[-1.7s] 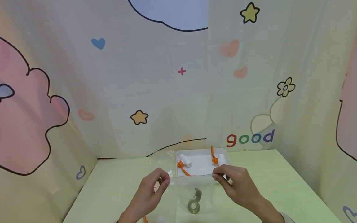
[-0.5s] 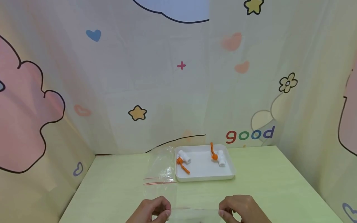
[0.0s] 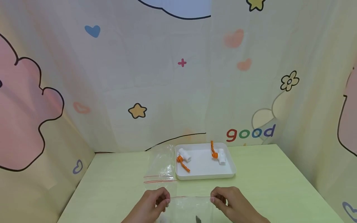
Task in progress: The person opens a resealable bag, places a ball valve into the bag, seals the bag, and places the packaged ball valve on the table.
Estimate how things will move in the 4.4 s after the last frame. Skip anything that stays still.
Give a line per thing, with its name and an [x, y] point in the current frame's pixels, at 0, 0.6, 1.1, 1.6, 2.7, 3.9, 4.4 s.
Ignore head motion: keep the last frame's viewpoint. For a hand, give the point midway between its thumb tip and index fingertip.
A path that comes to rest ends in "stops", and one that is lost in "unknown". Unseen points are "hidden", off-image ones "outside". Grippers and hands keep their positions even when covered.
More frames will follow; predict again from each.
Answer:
clear zip bag with gray metal valve: [191, 212] [191, 205] stops
left hand: [171, 197] [171, 183] [172, 178] [174, 174] [169, 162] [165, 171] [164, 168]
right hand: [210, 195] [204, 181] [202, 174] [203, 175] [196, 167] [200, 177] [201, 176]

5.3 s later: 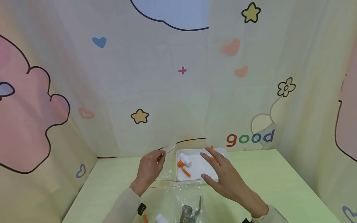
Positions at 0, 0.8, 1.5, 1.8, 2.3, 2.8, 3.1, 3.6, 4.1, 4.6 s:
clear zip bag with red seal: [167, 156] [184, 158] [191, 160] [196, 165] [196, 163] [191, 164] [185, 166] [179, 168] [177, 170] [178, 171]
left hand: [167, 153] [183, 155] [193, 161] [187, 161] [182, 162] [179, 160] [178, 160] [173, 162] stops
right hand: [201, 161] [195, 156] [202, 160] [209, 160] [212, 160] [206, 164] [200, 165] [204, 152] [204, 152] [205, 147]

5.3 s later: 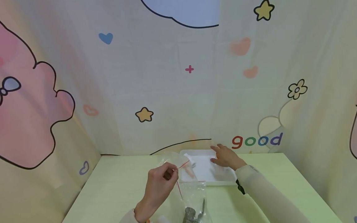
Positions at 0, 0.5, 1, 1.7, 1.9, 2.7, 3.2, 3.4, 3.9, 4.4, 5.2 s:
clear zip bag with red seal: [185, 175] [186, 177] [185, 177] [185, 178] [186, 177] [189, 178] [191, 177] [193, 177] stops
white ball valve with orange handle: hidden hidden [219, 155] [226, 160] [228, 162] [235, 164] [238, 165] [238, 166] hidden hidden [220, 199]
left hand: [178, 168] [179, 168] [179, 169] [178, 169] [179, 169] [182, 169] [186, 167] [187, 166] [189, 164] [191, 163] [193, 163]
right hand: [210, 151] [213, 152] [214, 152] [218, 148] [220, 150] [227, 150] [227, 150] [228, 151] [232, 158] [226, 173] [208, 176]

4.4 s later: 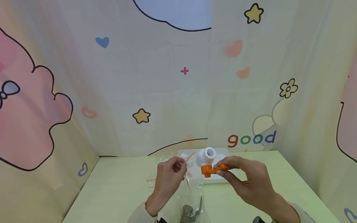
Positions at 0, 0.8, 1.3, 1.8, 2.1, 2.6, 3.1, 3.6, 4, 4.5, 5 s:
clear zip bag with red seal: [191, 173] [190, 175] [191, 178] [192, 183] [192, 186] [192, 186] [191, 182] [191, 179] [190, 178] [190, 178] [191, 181]
white ball valve with orange handle: [207, 164] [198, 172] [197, 173] [197, 177] [195, 184] [192, 194] [190, 190] [187, 187] [186, 186] [186, 186] [194, 188]
left hand: [187, 161] [189, 161] [191, 162] [193, 164] [193, 165] [191, 164] [188, 160] [184, 156] stops
right hand: [218, 167] [203, 172] [197, 173] [196, 174] [198, 176] [198, 176] [200, 168] [204, 173] [198, 175] [198, 169] [201, 163]

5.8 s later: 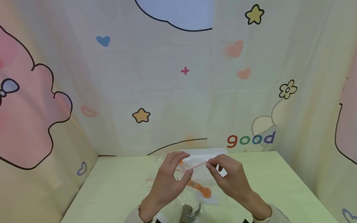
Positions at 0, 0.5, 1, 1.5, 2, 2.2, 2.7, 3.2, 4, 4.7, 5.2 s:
clear zip bag with red seal: [200, 184] [202, 189] stops
white ball valve with orange handle: [204, 192] [202, 198] [199, 201] [198, 202] [198, 202] [199, 201] [201, 201] [201, 202] [201, 200] [204, 200] [206, 200]
left hand: [191, 160] [198, 164] [198, 170] [198, 171] [196, 172] [194, 172] [193, 173] [191, 173] [189, 173] stops
right hand: [206, 162] [203, 167] [200, 170] [200, 170] [201, 170] [202, 169] [203, 169] [204, 169] [206, 170] [208, 169] [209, 168]

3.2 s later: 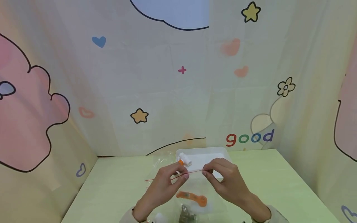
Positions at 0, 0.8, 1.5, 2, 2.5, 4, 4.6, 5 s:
white ball valve with orange handle: [199, 201] [198, 200] [202, 200] [204, 199] [200, 200] [208, 198] [207, 198] [209, 195]
left hand: [189, 173] [187, 173] [187, 173] [185, 173] [183, 172] [182, 171] [181, 172] [179, 173]
right hand: [202, 169] [203, 170] [206, 168] [206, 167] [206, 166] [212, 164] stops

